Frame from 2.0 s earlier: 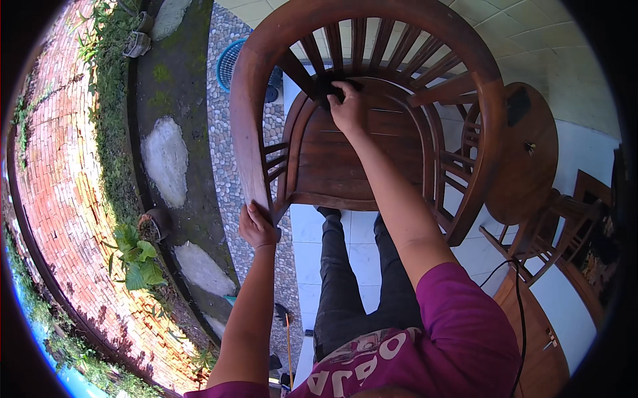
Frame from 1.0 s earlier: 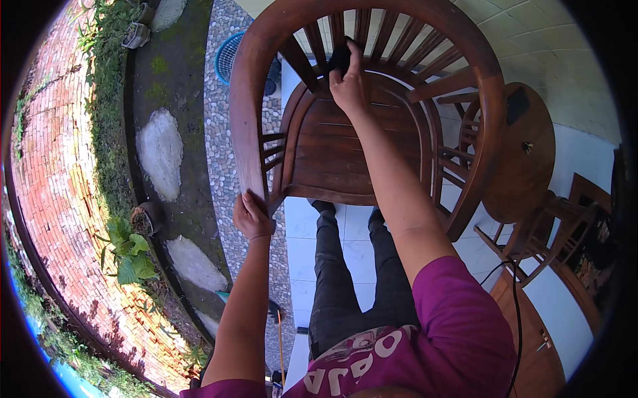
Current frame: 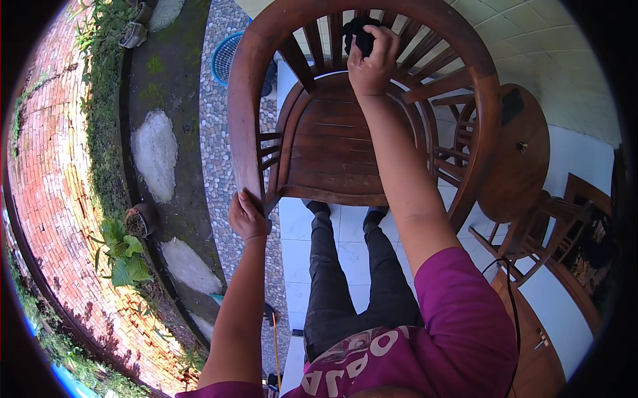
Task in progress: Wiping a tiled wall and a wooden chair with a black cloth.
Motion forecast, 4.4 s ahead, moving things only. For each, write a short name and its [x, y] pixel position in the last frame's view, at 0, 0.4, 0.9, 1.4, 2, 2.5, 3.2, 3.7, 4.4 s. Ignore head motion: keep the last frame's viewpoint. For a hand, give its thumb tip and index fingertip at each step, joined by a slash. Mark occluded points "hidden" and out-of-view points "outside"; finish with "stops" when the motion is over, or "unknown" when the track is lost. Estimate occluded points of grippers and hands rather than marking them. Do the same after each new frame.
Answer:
black cloth: [360, 35] [359, 37] [349, 64] [367, 62] [367, 72] [353, 80] [374, 73] [376, 81] [373, 103]
right hand: [357, 43]/[366, 31] [359, 50]/[370, 40] [351, 71]/[357, 54] [374, 78]/[370, 64] [369, 68]/[377, 61] [360, 74]/[369, 60] [363, 76]/[375, 60] [384, 78]/[387, 71] [382, 88]/[389, 80]

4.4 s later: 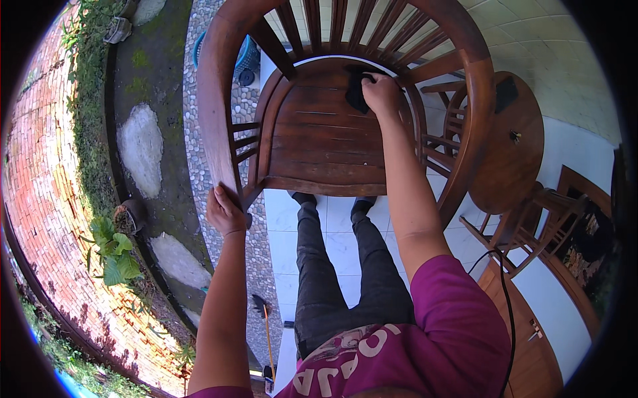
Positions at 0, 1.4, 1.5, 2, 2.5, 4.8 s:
black cloth: [357, 90] [394, 181] [393, 173] [382, 62] [382, 37] [379, 70]
left hand: [216, 187]/[223, 190] [384, 193]/[369, 175] [374, 182]/[363, 166] [389, 68]/[384, 64] [407, 60]/[385, 35] [384, 81]/[383, 78]
right hand: [367, 74]/[374, 66] [416, 179]/[424, 167] [421, 163]/[433, 142] [451, 89]/[487, 68] [453, 91]/[488, 73] [452, 91]/[487, 74]

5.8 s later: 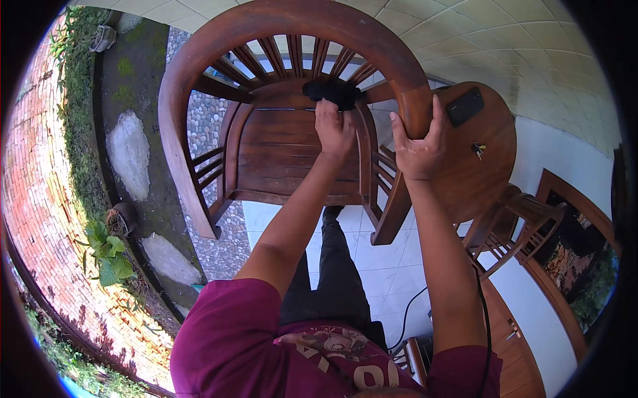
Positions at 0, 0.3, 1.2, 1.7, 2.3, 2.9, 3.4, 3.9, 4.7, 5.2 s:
black cloth: [333, 93] [346, 93] [341, 99] [349, 89] [357, 92] [358, 116] [365, 129] [363, 109] [360, 123] [362, 134]
left hand: [342, 108]/[335, 102] [358, 109]/[358, 95] [359, 118]/[345, 117] [377, 112]/[376, 108] [370, 98]/[362, 103] [369, 123]/[361, 120] [363, 141]/[365, 136] [366, 121]/[361, 115] [369, 133]/[362, 130] [363, 143]/[360, 141]

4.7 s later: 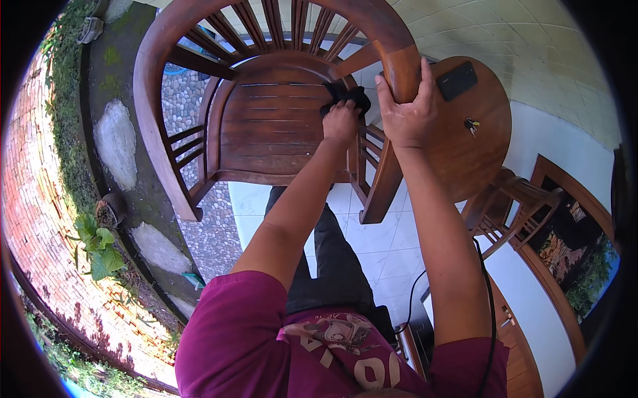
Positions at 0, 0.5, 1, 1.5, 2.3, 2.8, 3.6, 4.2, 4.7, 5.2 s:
black cloth: [347, 98] [349, 109] [353, 110] [355, 123] [370, 127] [364, 134] [353, 124] [356, 133] [357, 136] [358, 148]
left hand: [356, 108]/[349, 105] [350, 118]/[347, 117] [342, 97]/[354, 103] [353, 117]/[356, 120] [377, 126]/[381, 124] [371, 150]/[362, 154] [357, 143]/[358, 138] [354, 155]/[352, 138] [352, 154]/[353, 142] [357, 166]/[359, 154]

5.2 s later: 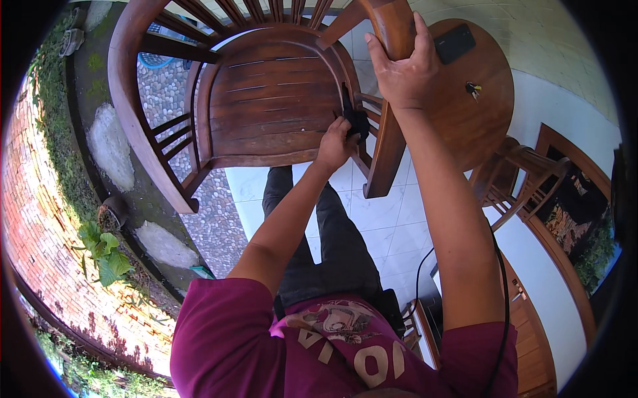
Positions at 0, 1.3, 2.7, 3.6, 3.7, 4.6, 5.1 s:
black cloth: [355, 119] [354, 125] [355, 135] [351, 144] [348, 138] [354, 147] [332, 108]
left hand: [355, 139]/[356, 126] [351, 135]/[346, 130] [346, 123]/[347, 120] [358, 145]/[348, 139] [350, 131]/[340, 128] [353, 131]/[351, 135] [323, 119]/[336, 103]
right hand: [366, 37]/[415, 14] [365, 36]/[412, 14] [372, 35]/[416, 7] [364, 35]/[411, 13] [365, 35]/[412, 13] [365, 37]/[412, 16] [329, 132]/[342, 96]

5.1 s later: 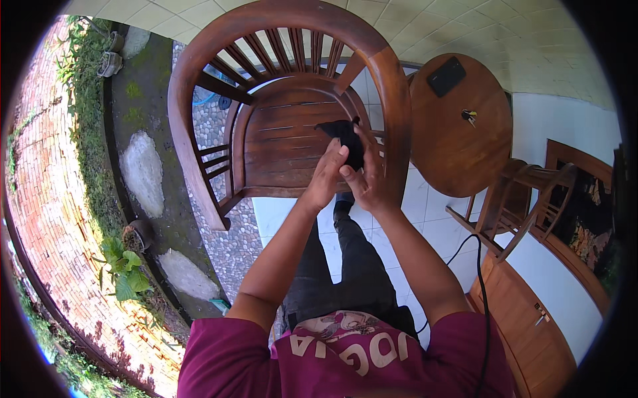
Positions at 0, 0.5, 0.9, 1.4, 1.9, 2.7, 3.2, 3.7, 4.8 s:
black cloth: [345, 139] [396, 46] [407, 148] [396, 81] [392, 173] [385, 198] [389, 207] [379, 206] [391, 194]
left hand: [338, 148]/[349, 137] [215, 168]/[184, 158] [214, 174]/[192, 163] [214, 172]/[193, 160] [209, 167]/[190, 154] stops
right hand: [342, 157]/[352, 129] [371, 66]/[371, 37] [379, 161]/[384, 140] [376, 112]/[375, 89] [375, 186]/[380, 169] [388, 200]/[403, 188] [402, 207]/[406, 199] [397, 200]/[390, 186] [374, 199]/[376, 189]

